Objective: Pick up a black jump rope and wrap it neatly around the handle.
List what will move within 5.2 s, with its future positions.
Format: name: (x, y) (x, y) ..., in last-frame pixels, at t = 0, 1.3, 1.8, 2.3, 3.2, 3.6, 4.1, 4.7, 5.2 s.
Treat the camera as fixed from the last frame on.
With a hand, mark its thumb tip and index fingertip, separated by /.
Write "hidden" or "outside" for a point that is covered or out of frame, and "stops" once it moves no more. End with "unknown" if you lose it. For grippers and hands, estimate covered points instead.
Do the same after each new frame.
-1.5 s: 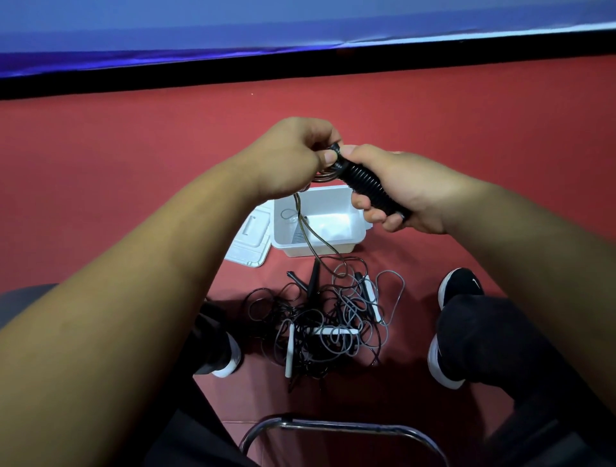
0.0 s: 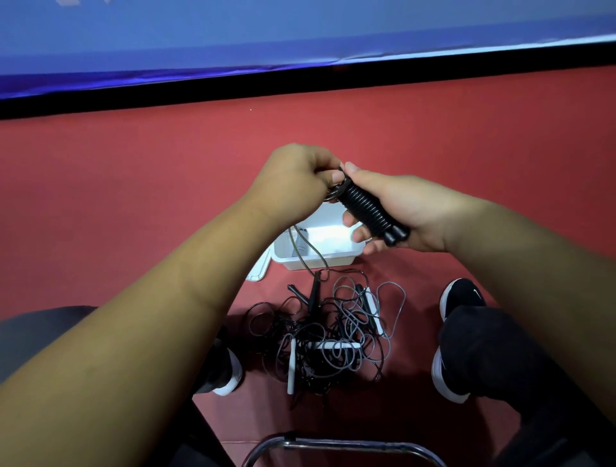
coiled black jump rope: (370, 211) (367, 185) (376, 226) (365, 195) (370, 154) (364, 187) (358, 231) (361, 224) (359, 186)
left hand: (334, 177)/(343, 177) (316, 196)/(329, 205) (324, 181)/(332, 181) (303, 179)/(319, 165) (317, 145)/(334, 160) (322, 204)/(329, 202) (314, 201)/(335, 199) (329, 187)/(329, 196) (323, 192)/(344, 193)
right hand: (344, 165)/(335, 202) (357, 147)/(354, 183) (343, 191)/(332, 249) (346, 155)/(339, 181) (354, 104)/(340, 144) (334, 148)/(334, 194) (316, 203)/(305, 261) (326, 201)/(341, 218) (337, 190)/(345, 196)

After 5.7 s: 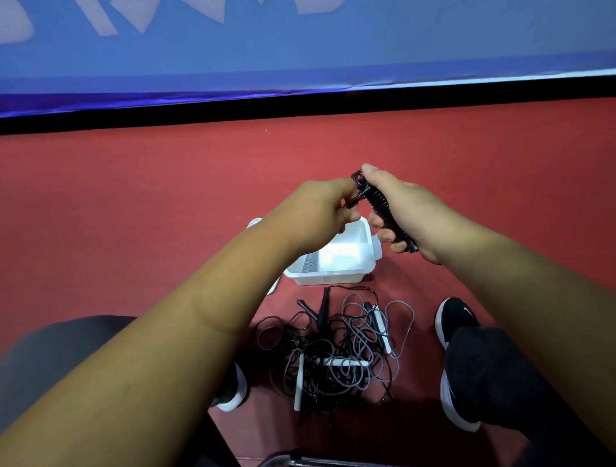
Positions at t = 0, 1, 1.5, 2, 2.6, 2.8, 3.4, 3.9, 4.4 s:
coiled black jump rope: (384, 210) (378, 230) (378, 252) (377, 246) (380, 229) (383, 228) (382, 221) (371, 200) (377, 222)
left hand: (350, 211)/(347, 212) (333, 223)/(340, 218) (338, 219)/(348, 210) (338, 196)/(346, 185) (335, 200)/(347, 193) (352, 205)/(357, 200) (365, 203)/(347, 209) (340, 210)/(349, 207) (345, 205)/(355, 201)
right hand: (366, 165)/(362, 197) (357, 196)/(349, 244) (347, 216)/(329, 267) (341, 216)/(355, 237) (360, 186)/(351, 210) (366, 180)/(356, 211) (369, 178)/(360, 197) (358, 195)/(364, 206) (371, 186)/(363, 205)

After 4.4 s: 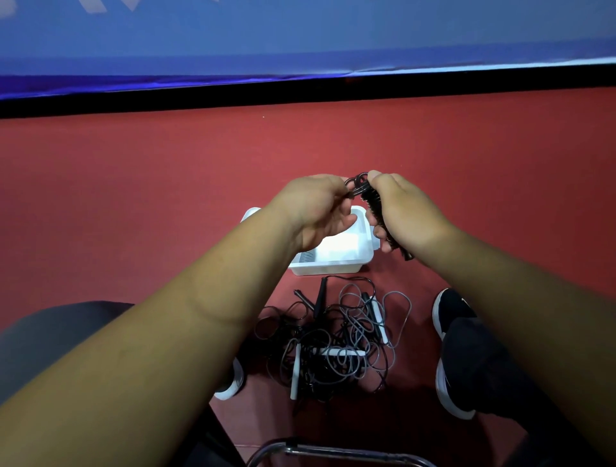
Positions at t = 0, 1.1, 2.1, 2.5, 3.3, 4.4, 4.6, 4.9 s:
coiled black jump rope: (377, 210) (383, 206) (383, 212) (383, 212) (386, 214) (388, 238) (388, 238) (391, 248)
left hand: (345, 193)/(355, 188) (344, 186)/(363, 181) (347, 201)/(356, 195) (349, 193)/(355, 187) (352, 184)/(356, 170) (345, 192)/(345, 194) (344, 189)/(343, 197) (357, 216)/(353, 223)
right hand: (371, 173)/(362, 193) (377, 172)/(365, 186) (374, 180)/(365, 193) (376, 179)/(365, 189) (375, 172)/(366, 188) (356, 202)/(357, 224) (351, 213)/(361, 220) (355, 237)/(362, 231)

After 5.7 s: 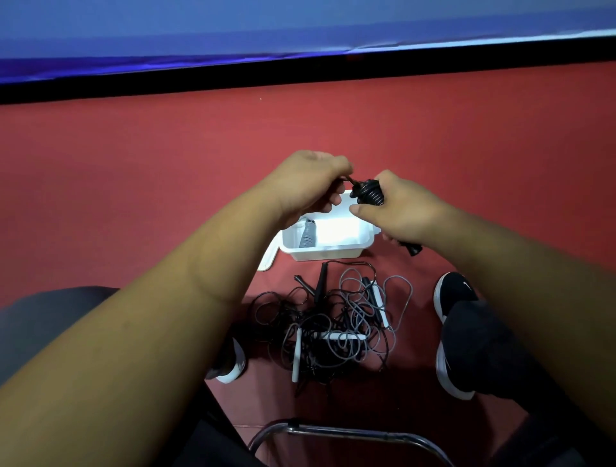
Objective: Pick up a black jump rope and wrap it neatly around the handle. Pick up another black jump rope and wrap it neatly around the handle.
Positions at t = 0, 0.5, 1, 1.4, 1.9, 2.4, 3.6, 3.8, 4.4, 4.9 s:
coiled black jump rope: (376, 203) (373, 204) (337, 184) (324, 208) (324, 232) stops
black jump rope with smooth handle: (321, 284) (321, 284) (321, 284) (321, 284) (321, 284) (321, 284) (325, 278) (328, 290) (356, 219) (434, 52)
left hand: (350, 170)/(343, 179) (337, 188)/(335, 190) (306, 167)/(306, 167) (297, 199)/(296, 201) (304, 222)/(308, 226) (298, 225)/(305, 226) (324, 301)/(322, 290) (319, 310)/(315, 310) (336, 259)/(322, 259) (327, 197)/(321, 219)
right hand: (353, 205)/(373, 197) (366, 211)/(372, 198) (330, 188)/(337, 181) (320, 209)/(327, 208) (324, 232)/(332, 233) (333, 226)/(334, 232) (313, 280)/(319, 289) (320, 296)/(325, 299) (359, 237)/(363, 242) (420, 31)/(433, 55)

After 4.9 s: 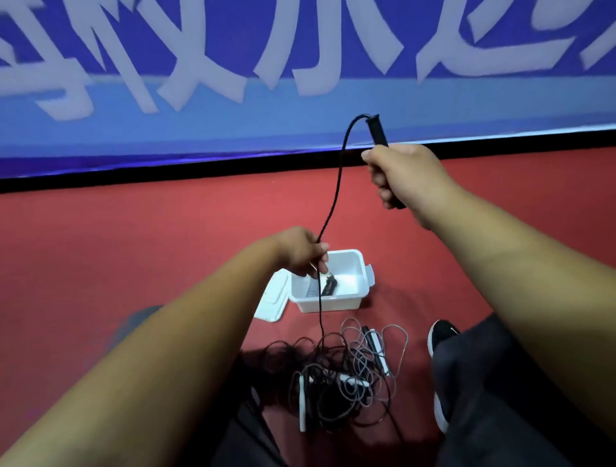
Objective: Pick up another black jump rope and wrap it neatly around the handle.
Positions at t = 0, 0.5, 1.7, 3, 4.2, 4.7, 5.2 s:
black jump rope with smooth handle: (385, 161) (350, 233) (383, 224) (396, 197) (377, 199) (404, 189) (375, 230)
left hand: (327, 246)/(323, 261) (293, 174)/(306, 184) (339, 187)/(341, 196) (345, 255)/(350, 264) (328, 221)/(342, 217) (347, 243)/(347, 253) (324, 182)/(325, 181)
right hand: (367, 158)/(374, 168) (326, 234)/(328, 237) (358, 226)/(353, 227) (377, 184)/(375, 185) (352, 185)/(347, 186) (384, 167)/(372, 170) (355, 213)/(342, 230)

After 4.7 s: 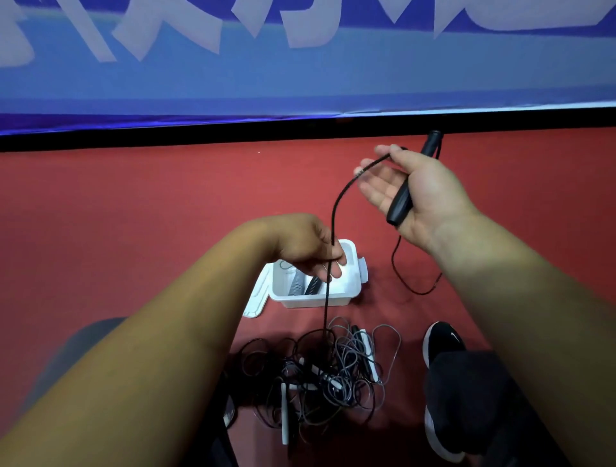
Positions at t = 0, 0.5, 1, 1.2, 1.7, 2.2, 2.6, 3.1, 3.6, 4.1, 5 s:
black jump rope with smooth handle: (414, 180) (372, 231) (354, 221) (381, 198) (398, 206) (354, 238) (379, 192) (391, 213) (350, 252) (343, 243) (405, 199)
left hand: (336, 250)/(336, 262) (308, 168)/(310, 167) (285, 186)/(293, 180) (301, 228)/(328, 227) (336, 219)/(340, 227) (286, 168)/(295, 172) (300, 240)/(331, 230) (340, 241)/(350, 245) (288, 168)/(293, 167) (297, 161)/(302, 160) (328, 262)/(344, 264)
right hand: (391, 152)/(375, 155) (348, 211)/(331, 232) (317, 208)/(314, 219) (353, 173)/(346, 180) (376, 185)/(357, 193) (323, 231)/(315, 240) (351, 168)/(345, 170) (365, 195)/(351, 209) (319, 240)/(317, 250) (304, 232)/(304, 217) (383, 179)/(378, 176)

